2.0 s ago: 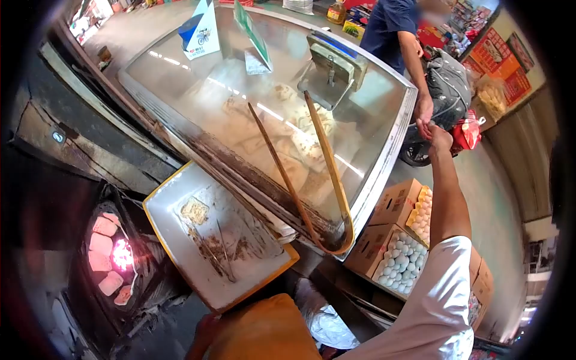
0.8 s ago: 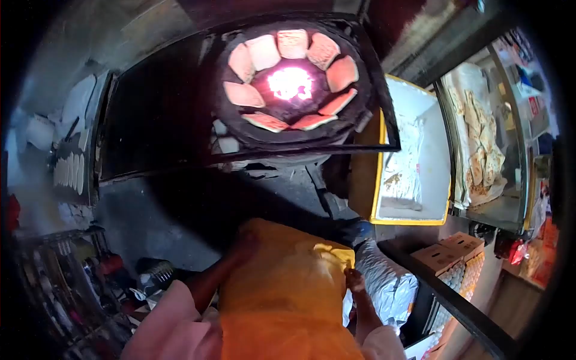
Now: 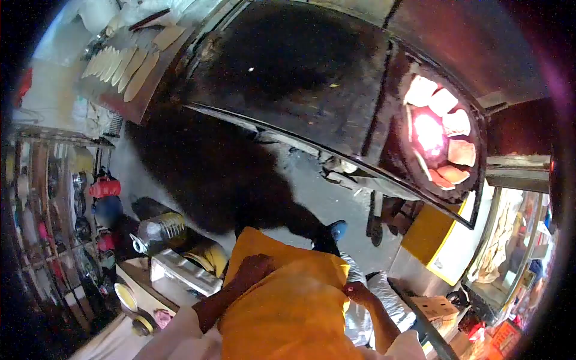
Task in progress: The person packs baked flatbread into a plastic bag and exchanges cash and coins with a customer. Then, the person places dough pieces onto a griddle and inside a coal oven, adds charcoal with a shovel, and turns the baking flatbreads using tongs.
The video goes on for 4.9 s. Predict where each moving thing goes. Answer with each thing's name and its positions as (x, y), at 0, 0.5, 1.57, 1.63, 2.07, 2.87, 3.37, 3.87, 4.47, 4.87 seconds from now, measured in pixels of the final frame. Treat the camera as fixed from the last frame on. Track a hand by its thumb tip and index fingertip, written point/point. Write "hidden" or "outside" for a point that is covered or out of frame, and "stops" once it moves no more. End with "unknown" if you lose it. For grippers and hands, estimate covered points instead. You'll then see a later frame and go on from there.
short metal shovel: hidden hidden hidden hidden (267, 104) (270, 166) (292, 174) (304, 153) (293, 173) (284, 203)
heap of charcoal pieces: hidden hidden (313, 160) (313, 160) (313, 160) (313, 160) (313, 160) (308, 162) (302, 165) (299, 194)
left hand: (270, 269)/(266, 260) (207, 250)/(211, 240) (242, 141)/(245, 133) (247, 130)/(248, 121) (263, 109)/(261, 103) (252, 184)/(253, 174) (231, 178)/(239, 168) (238, 169)/(247, 156) (227, 170)/(233, 158) (229, 181)/(238, 172)
right hand: (340, 294)/(341, 295) (259, 304)/(258, 299) (275, 240)/(277, 240) (275, 230)/(277, 230) (261, 206)/(263, 204) (262, 183)/(269, 180) (277, 190)/(280, 191) (293, 161)/(297, 161) (281, 194)/(288, 191) (268, 234)/(275, 229)

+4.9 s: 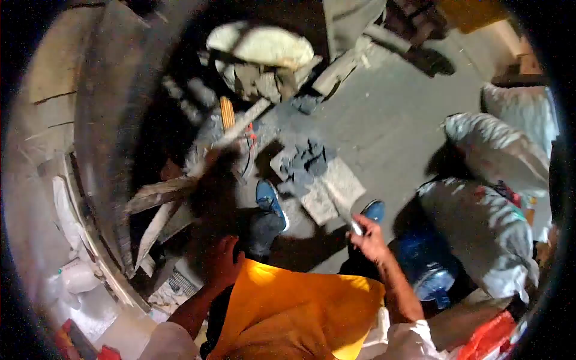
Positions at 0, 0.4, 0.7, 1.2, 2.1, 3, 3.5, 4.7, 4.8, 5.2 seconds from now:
short metal shovel: (320, 184) (369, 218) (425, 215) (454, 33) hidden hidden hidden hidden hidden hidden
heap of charcoal pieces: (304, 164) (407, 273) hidden hidden hidden hidden hidden hidden hidden hidden
left hand: (242, 255)/(235, 238) (347, 349)/(339, 336) unknown
right hand: (350, 237)/(352, 219) (394, 352)/(412, 311) outside/(452, 345) unknown

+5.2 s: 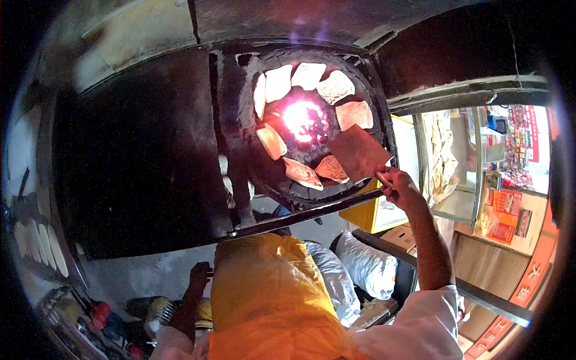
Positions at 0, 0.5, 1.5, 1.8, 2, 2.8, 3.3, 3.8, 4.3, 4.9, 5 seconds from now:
short metal shovel: (360, 153) (342, 154) (270, 252) (238, 251) (215, 248) (185, 214) (189, 209) stops
long red-handled tongs: hidden hidden hidden hidden hidden (179, 200) (181, 199) (182, 199) (171, 200) (196, 253) (216, 267)
left hand: (205, 263)/(209, 264) (203, 261)/(204, 263) (228, 321)/(221, 313) (207, 323)/(201, 317) (190, 323)/(185, 317) (193, 311)/(185, 306) (188, 309)/(180, 305) (183, 308)/(174, 305) (181, 308)/(173, 304) (186, 317)/(179, 312) (186, 320)/(179, 315)
right hand: (388, 176)/(381, 168) (371, 184)/(367, 176) (295, 298)/(295, 299) (240, 297)/(244, 299) (206, 286)/(211, 289) (192, 228)/(192, 224) (183, 195)/(186, 190) (191, 189)/(194, 185) (187, 201)/(188, 196) (225, 280)/(224, 278) (249, 295)/(250, 293)

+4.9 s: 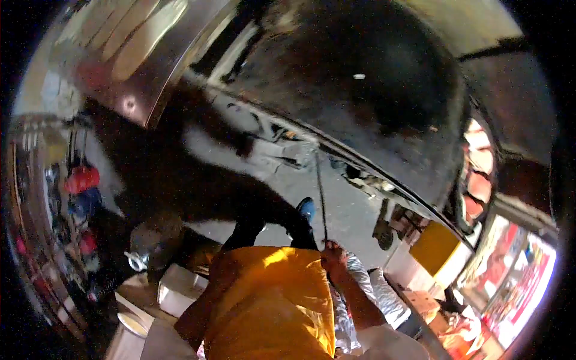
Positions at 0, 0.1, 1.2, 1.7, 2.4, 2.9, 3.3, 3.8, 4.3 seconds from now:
long red-handled tongs: (321, 200) (323, 228) (495, 225) (480, 213) (495, 213) (490, 199) (493, 194) (500, 208) (503, 209)
left hand: (235, 263)/(227, 250) (230, 267)/(223, 254) (318, 217)/(312, 207) (332, 211)/(325, 203) (346, 225)/(338, 218) (342, 224)/(334, 219) (339, 222)/(331, 217) (339, 220)/(331, 216) (332, 215)/(324, 214)
right hand: (325, 247)/(324, 245) (332, 276)/(332, 274) (475, 267)/(475, 261) (475, 241)/(471, 233) (483, 238)/(482, 231) (477, 218)/(482, 210) (476, 217)/(484, 208) (491, 234)/(489, 227) (495, 235)/(494, 225)

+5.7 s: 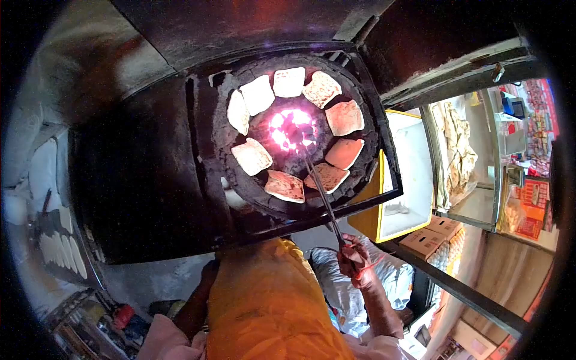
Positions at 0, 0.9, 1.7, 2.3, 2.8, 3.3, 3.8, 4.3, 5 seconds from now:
long red-handled tongs: (323, 198) (319, 192) (342, 156) (334, 155) (334, 150) (328, 144) (291, 226) (285, 267) (222, 320)
left hand: (220, 264)/(219, 264) (218, 261)/(217, 262) (219, 263)/(218, 262) (219, 265)/(220, 264) (220, 263)/(221, 265) (219, 264)/(221, 266) (207, 258)/(206, 257) (201, 279)/(198, 272) (193, 317)/(191, 312)
right hand: (347, 249)/(343, 236) (333, 253)/(337, 235) (358, 179)/(355, 170) (355, 184)/(353, 173) (364, 177)/(357, 169) (354, 186)/(353, 174) (324, 276)/(327, 263) (310, 236)/(309, 239) (271, 334)/(274, 328)

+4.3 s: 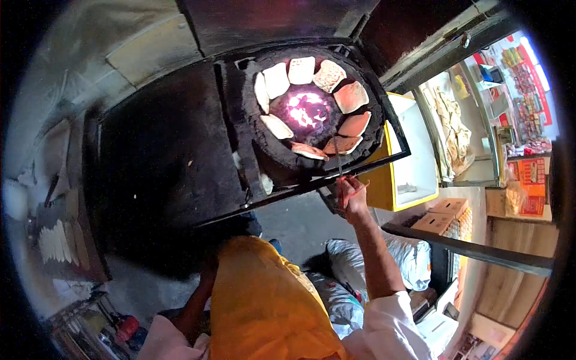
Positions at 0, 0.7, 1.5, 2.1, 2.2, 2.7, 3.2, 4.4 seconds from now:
long red-handled tongs: (339, 164) (259, 287) (170, 256) (163, 249) stops
long metal coal scoop: hidden hidden hidden (196, 199) (199, 197) (196, 221) (198, 222) (190, 220)
left hand: (220, 265)/(216, 259) (209, 311)/(206, 307) (198, 316)/(192, 311) (185, 306)/(182, 303) (185, 307)/(181, 303) (187, 312)/(182, 306) (187, 312)/(182, 307) (180, 306)/(178, 303)
right hand: (342, 178)/(340, 182) (301, 318)/(303, 312) (193, 268)/(193, 263) (201, 219)/(199, 210) (202, 214)/(201, 203) (202, 230)/(201, 223) (207, 233)/(205, 233) (199, 230)/(198, 228)

